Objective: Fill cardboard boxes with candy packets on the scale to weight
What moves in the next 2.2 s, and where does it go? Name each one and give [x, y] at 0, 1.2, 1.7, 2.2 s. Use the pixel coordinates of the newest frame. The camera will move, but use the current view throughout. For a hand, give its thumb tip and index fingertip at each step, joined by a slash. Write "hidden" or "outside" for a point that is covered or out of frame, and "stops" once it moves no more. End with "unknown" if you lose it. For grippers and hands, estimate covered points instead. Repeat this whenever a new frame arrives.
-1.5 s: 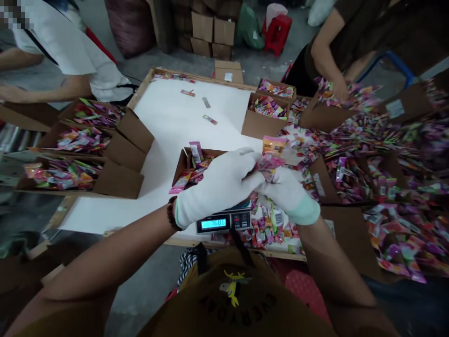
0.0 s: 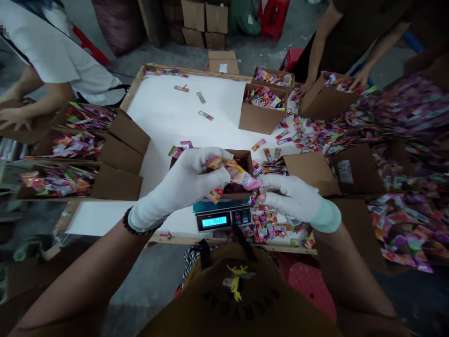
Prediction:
orange and pink candy packet: [233, 171] [203, 169] hidden hidden
left hand: [234, 173]/[234, 175] [196, 178]/[201, 180] [233, 191]/[225, 200] [218, 198]/[213, 202]

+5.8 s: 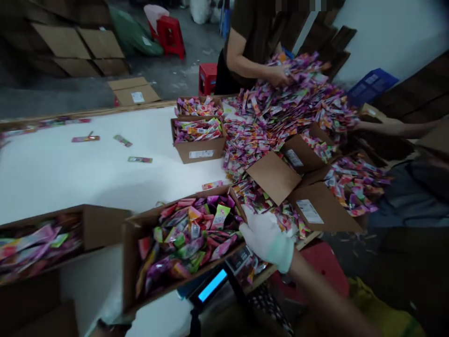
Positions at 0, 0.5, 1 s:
open cardboard box of candy packets: [188, 243] [197, 246] [197, 246]
right hand: [244, 225]/[242, 207] [257, 250]/[275, 228] unknown

